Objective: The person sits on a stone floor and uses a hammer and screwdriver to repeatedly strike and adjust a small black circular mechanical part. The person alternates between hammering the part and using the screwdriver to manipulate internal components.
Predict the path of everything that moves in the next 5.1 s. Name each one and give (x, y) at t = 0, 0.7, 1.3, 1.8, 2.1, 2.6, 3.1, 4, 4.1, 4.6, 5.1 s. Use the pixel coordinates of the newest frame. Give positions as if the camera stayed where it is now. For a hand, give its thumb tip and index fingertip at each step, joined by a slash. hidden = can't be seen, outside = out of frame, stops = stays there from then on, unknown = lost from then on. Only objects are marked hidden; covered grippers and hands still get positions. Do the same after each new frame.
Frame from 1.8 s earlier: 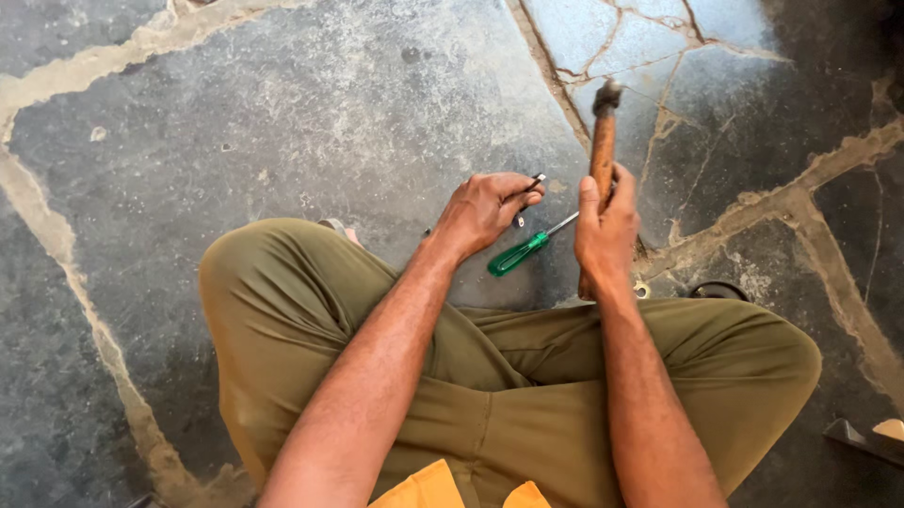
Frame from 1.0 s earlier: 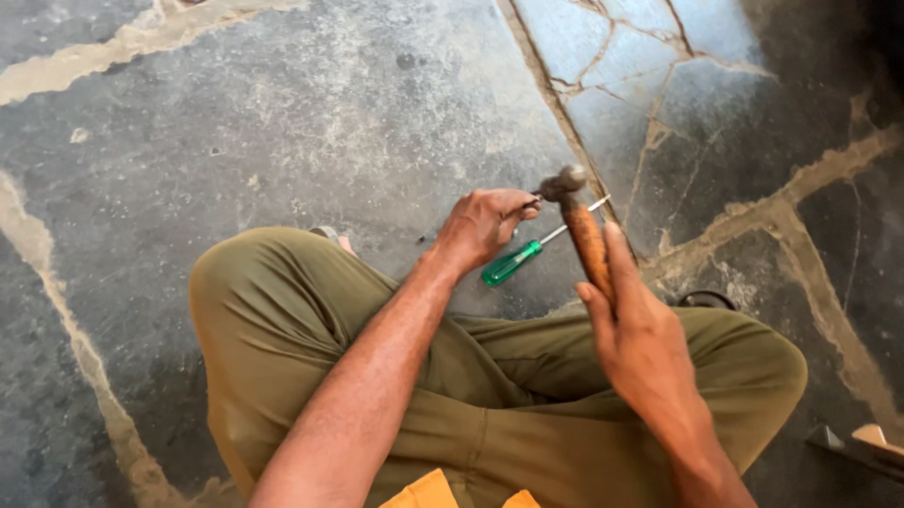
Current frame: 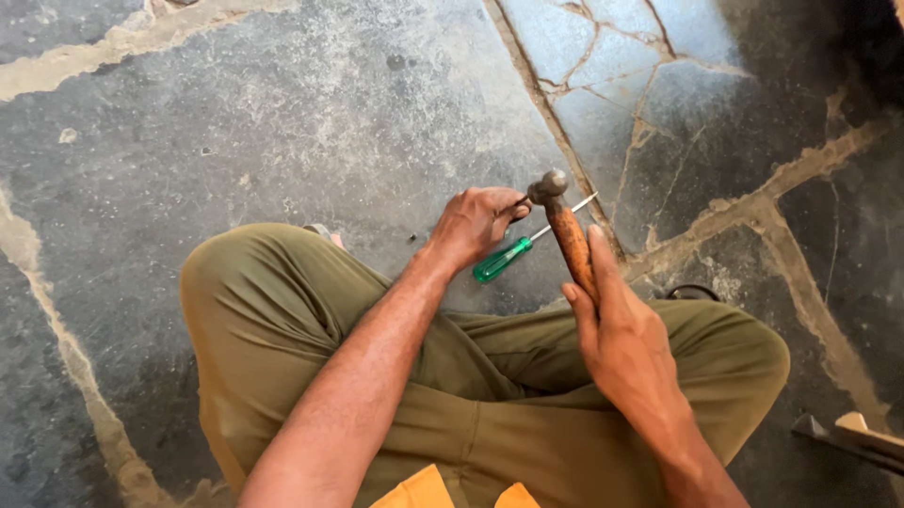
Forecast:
ball-peen hammer with wooden handle: (573, 248) (601, 254) (581, 252) (775, 260) (589, 256) (581, 252) (620, 243) (583, 247) (581, 245) (597, 247) (827, 246)
thin dark metal punch: (520, 202) (516, 195) (534, 213) (536, 213) (527, 215) (526, 212) (530, 208) (534, 207) stops
left hand: (519, 207)/(519, 207) (524, 206)/(519, 204) (534, 224)/(536, 212) (533, 222)/(534, 214) (531, 220)/(528, 212) (528, 217)/(529, 209) (531, 217)/(539, 198) (531, 221)/(522, 217) (530, 221)/(520, 219) (543, 215)/(535, 207) (544, 216)/(539, 206)
right hand: (573, 286)/(602, 224) (594, 298)/(633, 234) (577, 292)/(608, 229) (651, 305)/(716, 245) (589, 301)/(618, 241) (577, 290)/(607, 225) (605, 288)/(655, 219) (586, 293)/(611, 227) (580, 286)/(603, 222) (596, 293)/(632, 230) (704, 314)/(798, 238)

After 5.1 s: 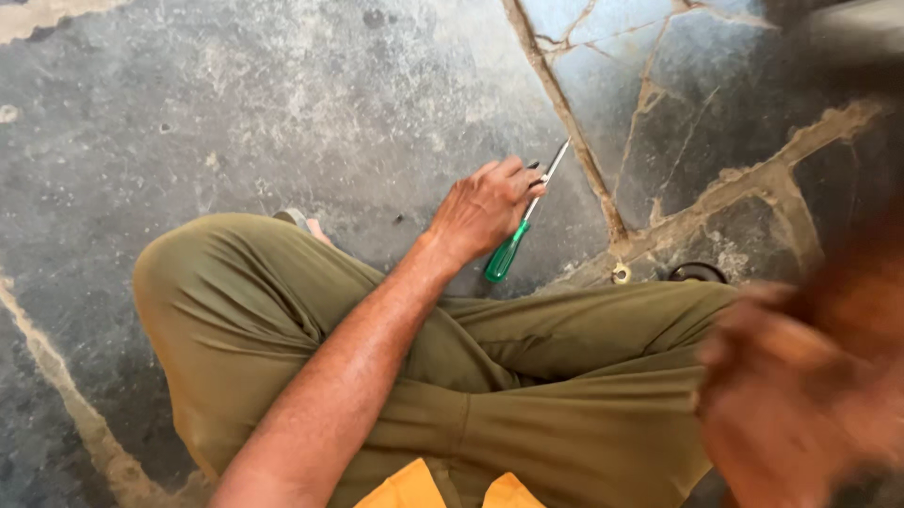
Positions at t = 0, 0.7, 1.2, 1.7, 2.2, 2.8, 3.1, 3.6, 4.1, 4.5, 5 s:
ball-peen hammer with wooden handle: (862, 240) (601, 221) (630, 223) (743, 234) (584, 208) (614, 205) (572, 209) (599, 138) (561, 158) stops
black circular mechanical part: (523, 189) (524, 189) (523, 188) (511, 174) (511, 172) (514, 179) (516, 180) (506, 192) (521, 189) (518, 196) (503, 192)
thin dark metal punch: (537, 182) (535, 183) (537, 184) (519, 168) (519, 166) (520, 167) (525, 173) (488, 165) (527, 173) (550, 182) (597, 193)
left hand: (541, 191)/(535, 180) (540, 193)/(534, 185) (540, 196)/(533, 190) (526, 178)/(518, 173) (524, 176)/(517, 168) (526, 177)/(519, 173) (530, 186)/(515, 184) (500, 156)/(499, 158) (534, 191)/(528, 176) (505, 219)/(530, 181) (488, 187)/(500, 155)
right hand: (713, 311)/(827, 230) (595, 278)/(636, 204) (615, 269)/(659, 211) (690, 291)/(790, 213) (584, 248)/(617, 169) (615, 268)/(663, 190) (586, 255)/(618, 177) (589, 159)/(616, 120) (551, 166)/(572, 137) (571, 153)/(565, 163) (674, 138)/(638, 159)

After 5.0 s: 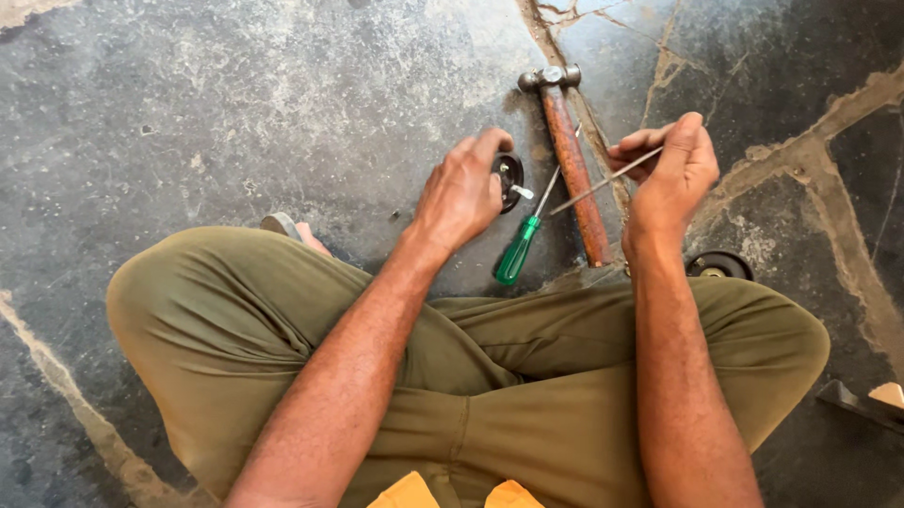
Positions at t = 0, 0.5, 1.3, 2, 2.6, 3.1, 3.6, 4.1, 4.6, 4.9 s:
ball-peen hammer with wooden handle: (568, 155) (568, 155) (568, 155) (568, 155) (568, 155) (568, 155) (568, 155) (577, 155) (582, 140) (618, 115)
black circular mechanical part: (506, 181) (504, 170) (504, 155) (516, 164) (529, 172) (528, 180) (531, 182) (522, 199) (510, 165) (497, 163)
thin dark metal punch: (607, 179) (607, 152) (584, 152) (559, 152) (552, 156) (551, 161) (551, 161) (521, 158) (514, 140) (496, 134)
left hand: (490, 175)/(503, 141) (504, 156)/(503, 131) (499, 163)/(506, 130) (510, 173)/(513, 152) (508, 191)/(538, 148) (513, 190)/(533, 161) (538, 195)/(543, 153) (529, 185)/(521, 172) (516, 159)/(511, 153) (508, 155)/(502, 147)
right hand: (693, 116)/(653, 140) (633, 118)/(598, 139) (602, 124)/(583, 133) (578, 136)/(569, 136) (554, 146)/(552, 143) (548, 154)/(548, 148) (545, 158)/(547, 147) (575, 154)/(597, 135) (570, 161)/(597, 138) (599, 144)/(615, 131)

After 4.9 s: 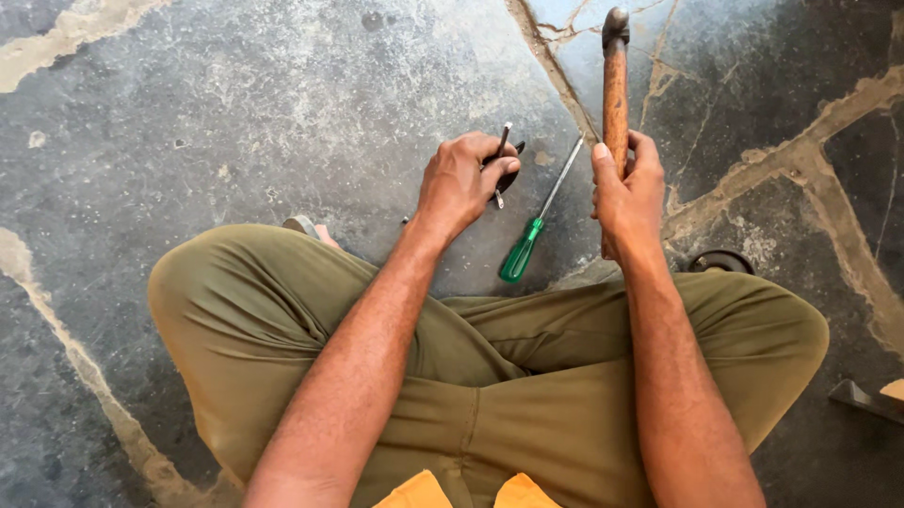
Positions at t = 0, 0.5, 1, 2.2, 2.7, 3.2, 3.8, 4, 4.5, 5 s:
ball-peen hammer with wooden handle: (614, 120) (614, 114) (573, 212) (570, 217) (574, 213) (580, 222) (609, 222) (627, 222) (572, 110) (598, 118)
thin dark metal punch: (501, 144) (519, 160) (516, 165) (510, 157) (515, 162) (519, 169) (524, 171) (508, 154) (534, 166) (526, 188)
left hand: (513, 163)/(507, 155) (528, 176)/(525, 169) (524, 176)/(523, 168) (514, 179)/(520, 158) (518, 180)/(524, 167) (519, 184)/(525, 172) (516, 185)/(525, 177) (509, 174)/(515, 164) (523, 194)/(534, 180) (479, 193)/(512, 160)
right hand: (599, 151)/(615, 139) (601, 139)/(605, 134) (584, 270)/(613, 207) (579, 266)/(610, 196) (586, 263)/(618, 195) (589, 268)/(618, 198) (614, 273)/(634, 213) (624, 272)/(639, 214) (539, 165)/(573, 146) (549, 178)/(578, 161)

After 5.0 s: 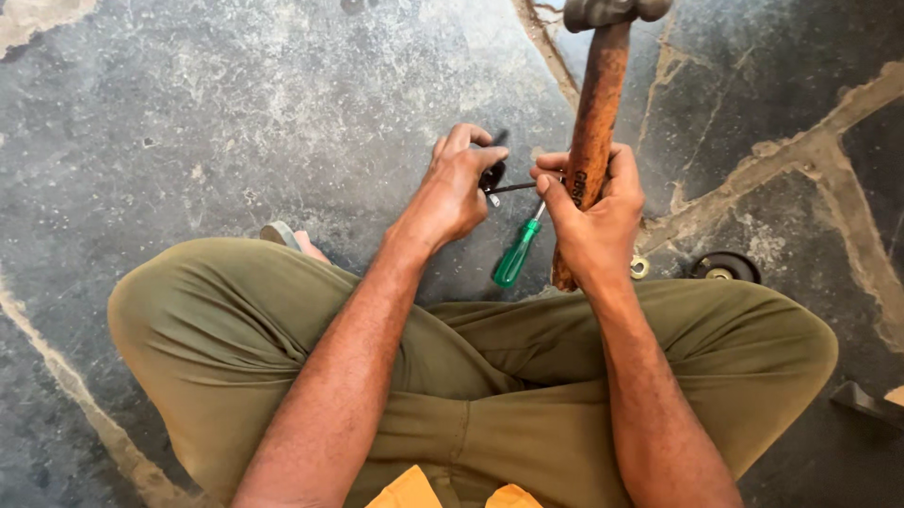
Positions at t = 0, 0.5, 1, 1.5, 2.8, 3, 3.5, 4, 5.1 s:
ball-peen hammer with wooden handle: (596, 120) (631, 110) (600, 116) (588, 117) (527, 167) (588, 140) (628, 127) (564, 144) (561, 159)
black circular mechanical part: (492, 171) (501, 181) (504, 184) (502, 188) (509, 201) (507, 181) (506, 183) (516, 202) (505, 205)
thin dark metal punch: (520, 186) (532, 179) (532, 189) (531, 191) (510, 179) (501, 154) (501, 147) (542, 193) (537, 207)
left hand: (471, 188)/(507, 153) (481, 185)/(513, 139) (484, 190)/(507, 164) (488, 190)/(506, 162) (515, 188)/(518, 185) (511, 177)/(526, 156) (517, 167)/(519, 159) (511, 212)/(529, 197) (484, 206)/(501, 184)
right hand: (544, 176)/(575, 158) (568, 168)/(606, 155) (548, 176)/(585, 158) (546, 179)/(580, 159) (535, 192)/(561, 161) (555, 194)/(608, 168) (572, 196)/(611, 174) (538, 195)/(575, 171) (545, 201)/(583, 179)

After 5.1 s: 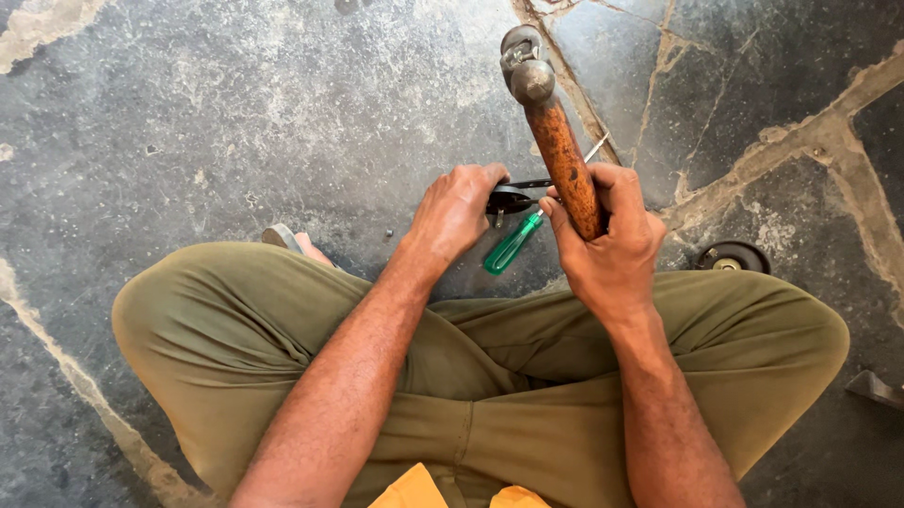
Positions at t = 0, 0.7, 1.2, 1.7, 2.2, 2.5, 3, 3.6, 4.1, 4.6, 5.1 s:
ball-peen hammer with wooden handle: (559, 152) (526, 160) (552, 145) (586, 145) (563, 223) (533, 245) (538, 245) (643, 307) (574, 245) (528, 231) (548, 238)
black circular mechanical part: (507, 200) (504, 194) (502, 189) (477, 165) (484, 174) (473, 180) (474, 184) (480, 179) (477, 166) (473, 174) (478, 176)
thin dark metal punch: (537, 202) (519, 178) (510, 166) (471, 134) (489, 165) (478, 177) (483, 181) (487, 182) (473, 162) (478, 167) (484, 173)
left hand: (486, 203)/(502, 179) (517, 198)/(522, 182) (500, 183)/(504, 178) (482, 157)/(483, 139) (490, 178)/(491, 172) (486, 183)/(484, 177) (481, 188)/(482, 185) (481, 186)/(490, 178) (479, 171)/(482, 158) (483, 178)/(478, 174) (482, 182)/(487, 174)
right hand: (544, 196)/(583, 172) (523, 194)/(549, 170) (526, 189)/(562, 164) (549, 191)/(587, 161) (551, 283)/(601, 213) (540, 293)/(576, 213) (539, 301)/(572, 228) (584, 341)/(663, 266) (568, 307)/(614, 235) (538, 290)/(566, 221) (549, 296)/(584, 216)

